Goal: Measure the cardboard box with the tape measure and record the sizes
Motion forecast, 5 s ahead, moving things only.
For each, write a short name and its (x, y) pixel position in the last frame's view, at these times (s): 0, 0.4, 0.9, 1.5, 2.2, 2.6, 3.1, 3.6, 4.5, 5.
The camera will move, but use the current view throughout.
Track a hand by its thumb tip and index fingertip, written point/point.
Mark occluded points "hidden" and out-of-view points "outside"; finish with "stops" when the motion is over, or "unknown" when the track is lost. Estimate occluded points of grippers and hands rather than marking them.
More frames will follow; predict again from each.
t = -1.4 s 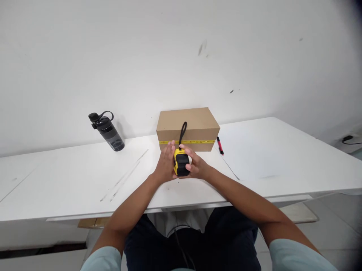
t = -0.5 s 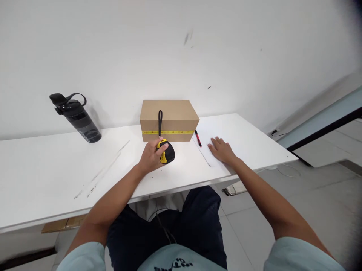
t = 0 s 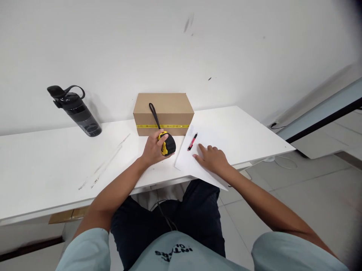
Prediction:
yellow and black tape measure: (167, 144) (172, 148) stops
red and black pen: (192, 142) (189, 143) (204, 130) (200, 127) (197, 126) stops
left hand: (174, 153)/(167, 135) (177, 161)/(173, 136) (177, 160)/(179, 142) (178, 167)/(179, 143) (177, 161)/(175, 142) stops
right hand: (196, 153)/(200, 145) (195, 137)/(189, 133) (195, 127)/(195, 123) (185, 130)/(188, 132) (184, 131)/(187, 134) stops

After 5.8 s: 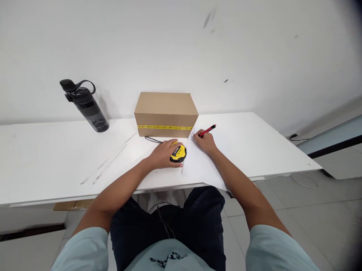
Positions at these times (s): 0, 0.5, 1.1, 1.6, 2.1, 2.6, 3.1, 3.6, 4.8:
red and black pen: (206, 131) (205, 131) (204, 131) (205, 132) (207, 131) (207, 130) (200, 138) (200, 140) (184, 153)
left hand: (182, 167)/(182, 145) (181, 166)/(181, 144) (182, 166)/(182, 144) (181, 166)/(181, 144) (181, 167)/(181, 144) (181, 166)/(181, 144) (183, 168)/(181, 145) (171, 163)/(168, 140) (174, 158)/(174, 151)
right hand: (193, 135)/(197, 138) (195, 135)/(197, 138) (196, 136)/(198, 138) (196, 136)/(198, 138) (195, 135)/(198, 138) (195, 135)/(198, 138) (198, 138)/(195, 132) (207, 135)/(205, 133) (187, 151)/(180, 140)

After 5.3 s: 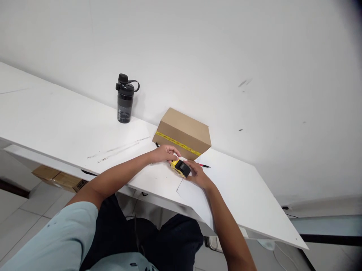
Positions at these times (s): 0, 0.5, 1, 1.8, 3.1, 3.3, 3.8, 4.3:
yellow and black tape measure: (181, 168) (179, 159) (207, 116) (175, 116) (183, 121) (182, 121) (182, 121) (188, 123)
right hand: (181, 176)/(183, 162) (181, 163)/(181, 158) (217, 115)/(212, 117) (181, 113)/(180, 113) (186, 123)/(187, 111) (178, 124)/(185, 110) (178, 121)/(180, 111) (186, 122)/(187, 113)

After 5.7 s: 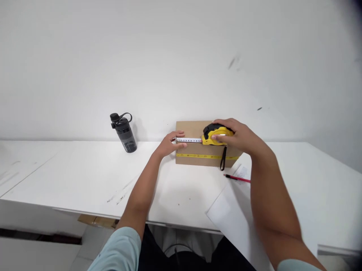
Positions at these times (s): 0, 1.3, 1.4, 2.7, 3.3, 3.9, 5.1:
yellow and black tape measure: (217, 135) (256, 132) (257, 132) (270, 133) (271, 133) (271, 134) (309, 193)
left hand: (187, 145)/(186, 136) (188, 143)/(186, 135) (188, 143)/(186, 135) (181, 136)/(185, 135) (181, 137)/(185, 136) (182, 135)/(186, 135) (197, 154)/(192, 160)
right hand: (213, 134)/(209, 123) (253, 134)/(252, 122) (253, 134)/(253, 123) (266, 135)/(264, 123) (269, 135)/(267, 124) (268, 136)/(266, 125) (308, 192)/(311, 160)

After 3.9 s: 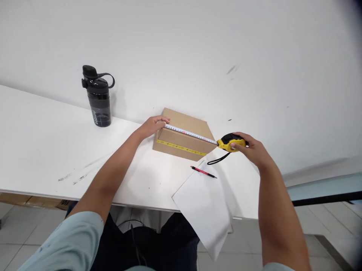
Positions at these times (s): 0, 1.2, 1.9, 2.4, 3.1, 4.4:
yellow and black tape measure: (232, 142) (254, 188) (247, 201) (244, 194) (241, 200) (208, 171)
left hand: (167, 124)/(170, 124) (184, 144)/(175, 150) (167, 120)/(163, 131) (168, 117)/(167, 128) (172, 125)/(168, 131) (173, 127)/(167, 131)
right hand: (230, 143)/(231, 134) (252, 188)/(264, 166) (242, 196)/(252, 181) (236, 191)/(249, 176) (236, 196)/(245, 183) (203, 166)/(207, 156)

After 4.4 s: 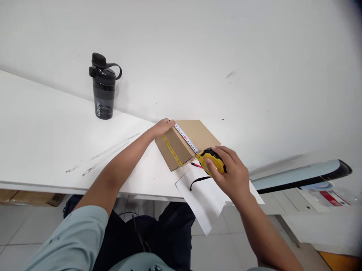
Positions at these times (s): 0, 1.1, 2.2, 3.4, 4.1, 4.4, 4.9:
yellow and black tape measure: (212, 162) (212, 163) (200, 164) (191, 152) (188, 153) (183, 158) (175, 160)
cardboard box with yellow stripe: (187, 143) (187, 142) (182, 127) (194, 125) (195, 127) (198, 131) (192, 135)
left hand: (176, 122)/(170, 127) (177, 116)/(175, 127) (152, 111)/(149, 112) (176, 123)/(171, 109) (177, 121)/(177, 106) (179, 124)/(181, 103) (175, 130)/(177, 118)
right hand: (208, 158)/(210, 149) (208, 160)/(213, 150) (195, 164)/(199, 159) (189, 150)/(195, 144) (184, 152)/(189, 145) (180, 157)/(184, 149) (173, 158)/(174, 153)

